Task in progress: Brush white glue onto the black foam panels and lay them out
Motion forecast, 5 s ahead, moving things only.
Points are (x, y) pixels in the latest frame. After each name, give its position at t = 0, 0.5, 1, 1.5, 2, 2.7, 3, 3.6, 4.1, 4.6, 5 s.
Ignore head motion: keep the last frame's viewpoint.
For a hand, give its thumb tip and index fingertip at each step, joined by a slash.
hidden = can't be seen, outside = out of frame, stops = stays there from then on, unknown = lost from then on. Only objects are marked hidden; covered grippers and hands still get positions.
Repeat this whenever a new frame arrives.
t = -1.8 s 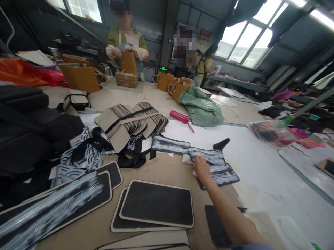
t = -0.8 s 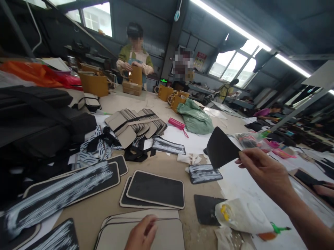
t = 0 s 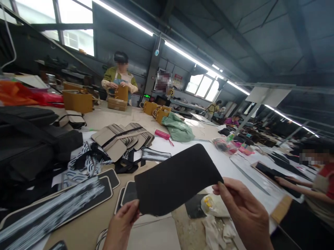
black foam panel: (176, 181) (150, 235) outside stops
left hand: (139, 205)/(139, 204) outside outside outside outside outside outside outside outside outside outside
right hand: (218, 189)/(219, 183) (189, 249)/(190, 249) outside outside stops

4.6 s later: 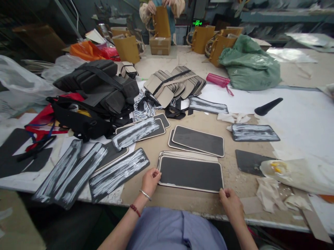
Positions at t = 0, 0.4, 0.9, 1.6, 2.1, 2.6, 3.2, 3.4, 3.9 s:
black foam panel: (190, 174) (191, 173) (192, 171) (190, 169) (192, 166) (192, 170) (188, 173) stops
left hand: (160, 173)/(160, 177) (158, 176)/(170, 167) (159, 176)/(170, 168) (183, 172)/(184, 162) (185, 170)/(187, 158) (189, 176)/(189, 161) (160, 177)/(158, 166) stops
right hand: (221, 189)/(222, 195) (222, 190)/(223, 196) (231, 188)/(231, 196) (191, 171)/(194, 158) (201, 170)/(203, 157) (209, 164)/(214, 157) (218, 171)/(220, 165) (220, 175)/(221, 169) (216, 172)/(215, 170)

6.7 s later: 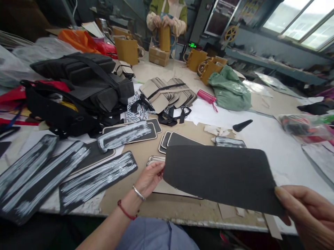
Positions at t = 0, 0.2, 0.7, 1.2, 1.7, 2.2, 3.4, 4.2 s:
black foam panel: (219, 177) (189, 177) (180, 182) (180, 179) (179, 176) (179, 178) (178, 178) (181, 179)
left hand: (166, 165)/(165, 164) (151, 173)/(151, 171) (144, 179)/(142, 178) (150, 175)/(148, 178) (151, 176)/(149, 178) (149, 176)/(149, 179) (149, 176)/(148, 178) (153, 173)/(155, 167)
right hand: (278, 192)/(275, 196) (229, 190)/(229, 197) (212, 196)/(213, 200) (208, 189)/(209, 195) (206, 185)/(206, 191) stops

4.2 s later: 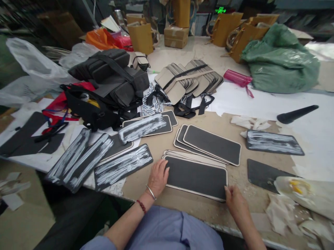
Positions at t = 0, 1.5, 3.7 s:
black foam panel: (196, 178) (194, 174) (209, 152)
beige rounded panel: (196, 178) (196, 178) (209, 152)
left hand: (166, 168)/(168, 162) (179, 172)/(180, 158) (181, 142)/(182, 142)
right hand: (225, 187)/(228, 194) (215, 174)/(222, 163) (236, 160)/(233, 160)

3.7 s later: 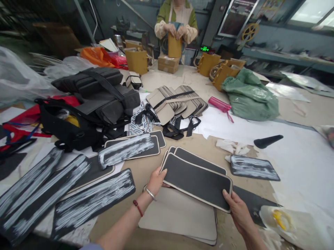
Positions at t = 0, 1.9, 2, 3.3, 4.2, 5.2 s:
black foam panel: (197, 181) (198, 168) stops
black foam panel: (254, 167) (245, 220) (226, 213) (178, 207) (181, 206) (176, 203)
beige rounded panel: (197, 181) (198, 168) stops
left hand: (169, 169)/(170, 168) (172, 185)/(173, 187) (163, 189)/(165, 190) (146, 204)/(145, 211) stops

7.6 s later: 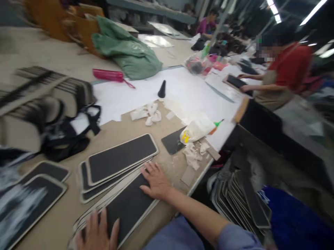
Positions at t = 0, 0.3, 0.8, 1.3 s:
black foam panel: (125, 205) (122, 213) (129, 210) (127, 217)
beige rounded panel: (125, 205) (125, 205) (129, 210) (127, 218)
left hand: (115, 217)/(105, 203) outside outside outside
right hand: (140, 190)/(141, 171) (149, 174)/(148, 164) (149, 171)/(151, 163) (145, 185)/(148, 183)

